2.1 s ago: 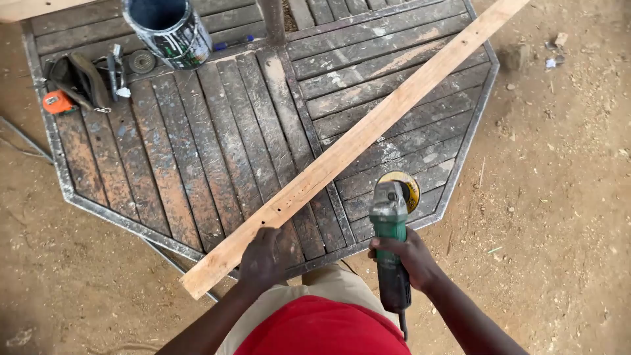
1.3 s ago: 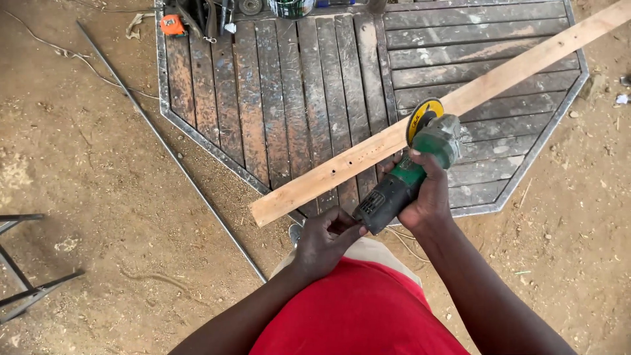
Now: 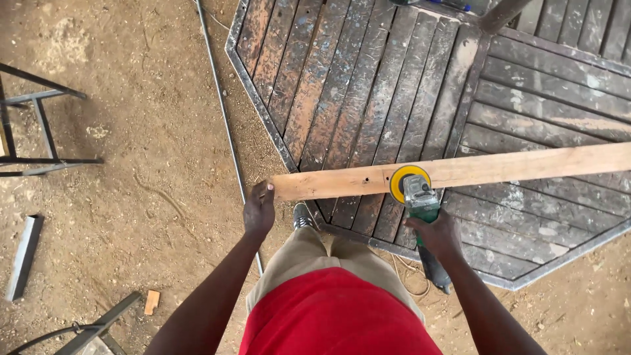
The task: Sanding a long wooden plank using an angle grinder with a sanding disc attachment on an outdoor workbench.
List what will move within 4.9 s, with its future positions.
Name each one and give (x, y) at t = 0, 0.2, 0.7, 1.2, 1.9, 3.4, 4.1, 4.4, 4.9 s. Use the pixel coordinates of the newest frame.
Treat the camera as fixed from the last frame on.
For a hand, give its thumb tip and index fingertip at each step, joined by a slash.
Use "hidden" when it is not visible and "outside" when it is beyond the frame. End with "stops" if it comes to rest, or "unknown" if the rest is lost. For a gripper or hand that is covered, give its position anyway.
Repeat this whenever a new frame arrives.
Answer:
green angle grinder with yellow sanding disc: (425, 217) (419, 215) (306, 217) (348, 212) (301, 205) (302, 212) (299, 232) (341, 222) (367, 224)
left hand: (271, 186)/(266, 183) (259, 175)/(269, 175) (252, 156)/(275, 173) (251, 157)/(275, 175) (243, 150)/(263, 166) (244, 145)/(262, 162) (249, 147)/(261, 163) (256, 148)/(266, 161) (272, 189)/(276, 174)
right hand: (401, 222)/(419, 219) (396, 216)/(415, 214) (285, 230)/(313, 210) (320, 216)/(351, 215) (283, 217)/(312, 202) (282, 221)/(310, 205) (280, 241)/(307, 225) (317, 230)/(344, 225) (342, 230)/(367, 226)

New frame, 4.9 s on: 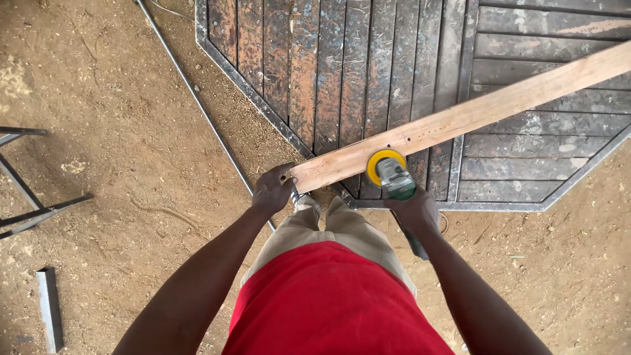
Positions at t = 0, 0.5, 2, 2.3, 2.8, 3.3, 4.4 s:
green angle grinder with yellow sanding disc: (403, 192) (381, 196) (402, 165) (371, 174) (415, 177) (379, 192) (403, 183)
left hand: (294, 180)/(292, 163) (293, 179)/(292, 163) (289, 185)/(291, 164) (285, 183)/(294, 163) (287, 184)/(293, 164) (276, 177)/(292, 164) (327, 193)/(326, 163)
right hand: (380, 204)/(402, 193) (360, 209)/(385, 196) (377, 176)/(401, 170) (350, 190)/(375, 179) (388, 185)/(412, 182) (355, 202)/(380, 189) (385, 196)/(408, 181)

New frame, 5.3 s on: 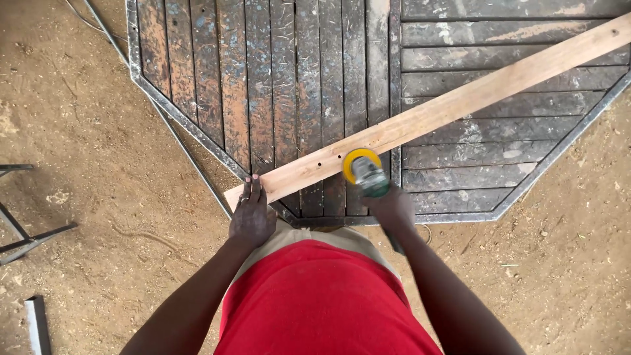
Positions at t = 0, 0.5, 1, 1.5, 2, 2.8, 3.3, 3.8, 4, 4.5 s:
green angle grinder with yellow sanding disc: (376, 186) (333, 194) (381, 162) (417, 150) (354, 174) (384, 174) (367, 175) (458, 138) (412, 149) (457, 134)
right hand: (355, 202)/(377, 194) (321, 209)/(342, 189) (362, 176)/(383, 166) (395, 158)/(416, 157) (339, 188)/(363, 173) (365, 186)/(388, 175) (353, 190)/(373, 171) (435, 143)/(454, 143) (396, 164)/(413, 157) (437, 139)/(453, 141)

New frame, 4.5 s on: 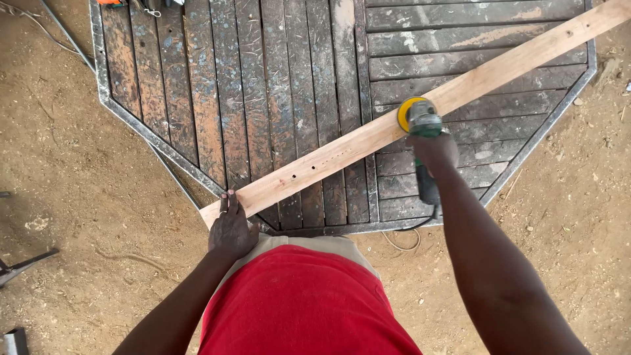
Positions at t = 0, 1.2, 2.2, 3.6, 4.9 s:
green angle grinder with yellow sanding disc: (426, 139) (276, 212) (255, 210) (270, 238) (329, 220)
left hand: (261, 227)/(237, 204) (171, 205)/(199, 208) (142, 225)/(168, 219) (165, 216)/(189, 211) (174, 212)/(192, 207)
right hand: (406, 145)/(423, 145) (263, 230)/(290, 206) (235, 235)/(269, 211) (256, 258)/(280, 233) (308, 235)/(329, 221)

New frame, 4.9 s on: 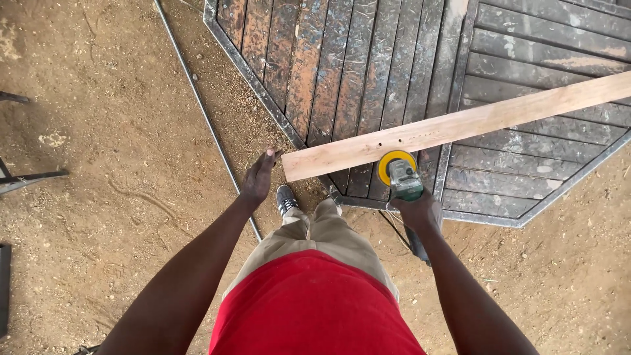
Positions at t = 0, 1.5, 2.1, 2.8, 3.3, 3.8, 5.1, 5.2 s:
green angle grinder with yellow sanding disc: (409, 192) (444, 174) (468, 167) (418, 156) (457, 149) (501, 137) (451, 167) (463, 160)
left hand: (269, 149)/(275, 151) (272, 150)/(277, 150) (277, 151)/(279, 153) (281, 140)/(279, 150) (291, 143)/(285, 155) (296, 146)/(287, 157) (338, 153)/(304, 139) (361, 161)/(332, 139)
right hand: (387, 203)/(405, 195) (419, 179)/(438, 179) (449, 169)/(458, 171) (406, 166)/(420, 159) (437, 161)/(451, 160) (485, 138)/(494, 142) (444, 179)/(454, 168) (454, 172)/(465, 164)

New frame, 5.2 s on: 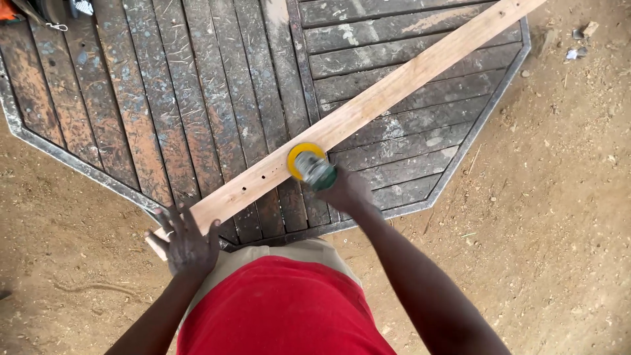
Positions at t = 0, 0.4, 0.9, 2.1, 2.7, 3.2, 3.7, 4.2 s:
green angle grinder with yellow sanding disc: (323, 177) (386, 143) (392, 133) (328, 148) (341, 146) (422, 112) (399, 124) (339, 166)
left hand: (215, 219)/(181, 205) (227, 226)/(202, 204) (225, 223)/(202, 202) (222, 224)/(201, 203) stops
right hand: (313, 196)/(331, 178) (367, 158)/(386, 149) (372, 145)/(391, 142) (317, 166)/(336, 147) (335, 163)/(347, 147) (402, 123)/(422, 114) (382, 136)/(396, 135) (331, 182)/(345, 153)

